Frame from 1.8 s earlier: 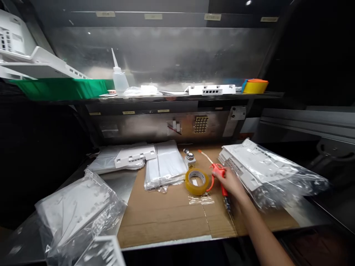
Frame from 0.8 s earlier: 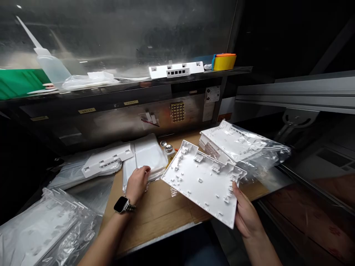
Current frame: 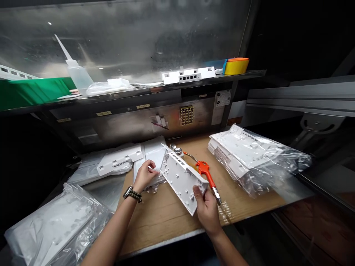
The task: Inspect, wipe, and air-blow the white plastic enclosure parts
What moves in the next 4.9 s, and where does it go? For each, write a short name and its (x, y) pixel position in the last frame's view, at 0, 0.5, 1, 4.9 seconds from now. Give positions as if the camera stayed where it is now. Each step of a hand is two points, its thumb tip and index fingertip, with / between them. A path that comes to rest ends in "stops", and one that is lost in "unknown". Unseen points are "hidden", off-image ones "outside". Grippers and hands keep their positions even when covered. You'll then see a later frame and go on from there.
left hand: (159, 169)/(156, 167) (152, 163)/(152, 161) (159, 159)/(158, 156) unknown

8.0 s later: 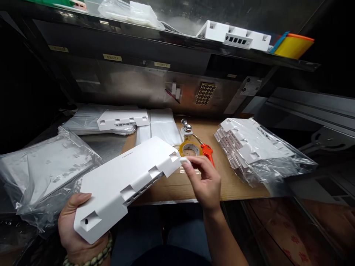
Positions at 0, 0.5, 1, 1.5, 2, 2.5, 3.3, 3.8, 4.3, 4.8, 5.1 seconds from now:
white plastic enclosure panel: (126, 185) (127, 186) (135, 183) (136, 181) (137, 181) (135, 176) (138, 174) (151, 183) (152, 184) (155, 186) (155, 183)
small white wipe: (184, 161) (171, 171) (167, 178) (163, 183) (148, 196) (126, 219) (202, 171) (199, 164) (201, 166) (204, 167) (217, 159)
left hand: (92, 197)/(95, 169) (93, 204)/(85, 167) (97, 202)/(99, 170) (108, 195)/(104, 169) (109, 194)/(107, 168) (112, 192)/(123, 166) (74, 179)/(110, 159) (60, 194)/(116, 159) (69, 193)/(114, 160) (110, 182)/(123, 169) (128, 189)/(130, 184)
right hand: (186, 163)/(185, 158) (172, 171)/(170, 168) (165, 180)/(162, 178) (158, 187)/(155, 183) (146, 199)/(142, 197) (122, 229)/(116, 227) (196, 175)/(196, 171) (195, 166)/(192, 162) (198, 165)/(196, 162) (204, 167)/(200, 165) (216, 160)/(214, 160)

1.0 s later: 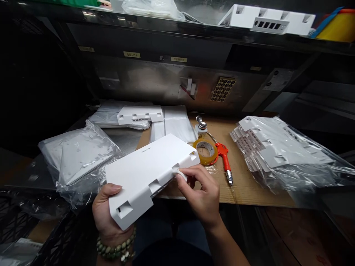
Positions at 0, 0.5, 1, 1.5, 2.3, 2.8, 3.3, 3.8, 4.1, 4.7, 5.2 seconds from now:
white plastic enclosure panel: (150, 176) (152, 174) (152, 174) (151, 169) (154, 167) (166, 177) (167, 178) (170, 181) (170, 178) (182, 174) (180, 166)
small white wipe: (181, 174) (174, 179) (158, 191) (132, 214) (213, 172) (212, 164) (216, 165) (220, 167) (237, 159) (232, 165) (226, 167)
left hand: (118, 189)/(119, 160) (128, 184)/(123, 160) (128, 183)/(126, 160) (131, 182)/(140, 158) (100, 166)/(128, 151) (89, 179)/(134, 151) (96, 178)/(132, 152) (129, 172)/(139, 161) (145, 181)/(146, 176) (143, 191)/(160, 169) (148, 162)/(161, 149)
right hand: (180, 176)/(178, 173) (173, 181)/(171, 177) (162, 192)/(159, 190) (141, 217)/(136, 215) (212, 174)/(213, 170) (210, 164)/(206, 161) (214, 164)/(210, 160) (220, 167)/(215, 164) (235, 160)/(231, 160) (236, 162)/(226, 167) (228, 165)/(223, 162)

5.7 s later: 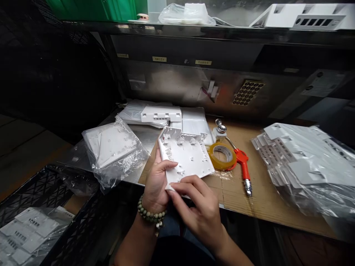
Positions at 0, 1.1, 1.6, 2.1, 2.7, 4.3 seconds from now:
white plastic enclosure panel: (186, 157) (173, 163) (169, 166) (173, 181) (181, 171) (192, 171)
small white wipe: (170, 188) (230, 171) (232, 165) (239, 144) (227, 147) (238, 142)
left hand: (179, 162)/(161, 138) (141, 156)/(154, 145) (139, 159)/(145, 149) (138, 173)/(141, 155) (158, 167)/(149, 151) (167, 160)/(159, 148)
right hand: (177, 192)/(172, 189) (227, 174)/(224, 171) (231, 168)/(228, 166) (236, 148)/(233, 144) (227, 148)/(227, 146) (237, 142)/(237, 141)

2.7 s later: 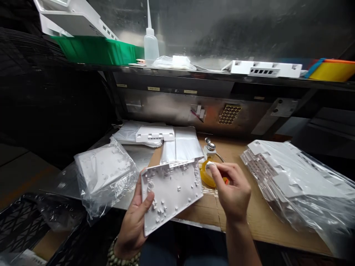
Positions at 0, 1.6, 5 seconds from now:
white plastic enclosure panel: (173, 192) (184, 191) hidden
orange air blow gun: (225, 180) (225, 180) (242, 181)
small white wipe: (210, 167) (222, 161) (217, 172)
left hand: (151, 190)/(142, 173) (159, 182)/(152, 169) unknown
right hand: (213, 168)/(212, 166) (223, 160)/(223, 159) (237, 174)/(240, 178)

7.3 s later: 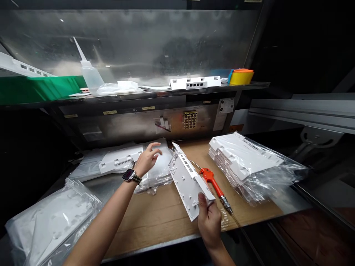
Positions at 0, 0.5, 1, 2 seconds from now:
white plastic enclosure panel: (189, 182) (179, 180) (185, 183) hidden
clear plastic bag: (157, 163) (155, 161) (173, 155) hidden
left hand: (154, 156)/(161, 155) (164, 161)/(169, 150) (160, 170)/(175, 151) unknown
right hand: (199, 195)/(198, 186) (189, 196)/(190, 180) (197, 190)/(194, 183) unknown

